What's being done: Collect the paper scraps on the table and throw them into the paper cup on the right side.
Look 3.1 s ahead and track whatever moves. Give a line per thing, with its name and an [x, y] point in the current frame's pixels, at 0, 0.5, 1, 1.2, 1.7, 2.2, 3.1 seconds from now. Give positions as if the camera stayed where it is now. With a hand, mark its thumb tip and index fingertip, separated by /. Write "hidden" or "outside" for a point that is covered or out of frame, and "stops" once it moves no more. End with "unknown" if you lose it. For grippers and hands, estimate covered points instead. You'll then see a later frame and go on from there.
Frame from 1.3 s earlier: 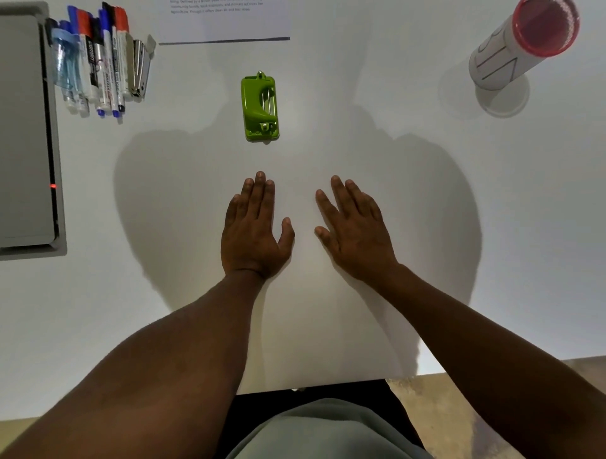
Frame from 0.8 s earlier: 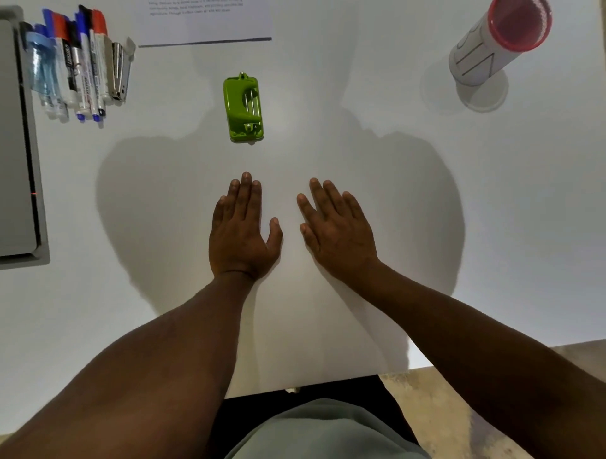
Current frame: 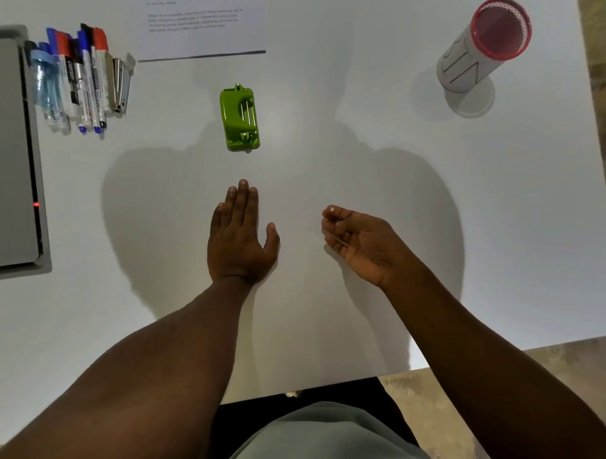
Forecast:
tiny white paper scrap: [331, 209] [473, 79] [508, 25] hidden hidden hidden hidden
right hand: [335, 229]/[326, 213] [478, 81]/[466, 82] [512, 18]/[520, 7] [519, 16]/[519, 8] [397, 133]/[389, 122] [304, 235]/[318, 196] [289, 244]/[298, 204]

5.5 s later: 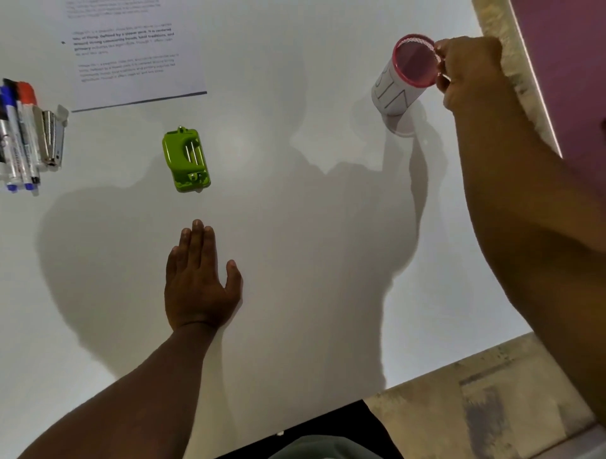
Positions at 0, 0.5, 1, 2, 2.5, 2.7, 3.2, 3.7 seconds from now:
tiny white paper scrap: hidden hidden hidden hidden [310, 273] [331, 222] hidden hidden

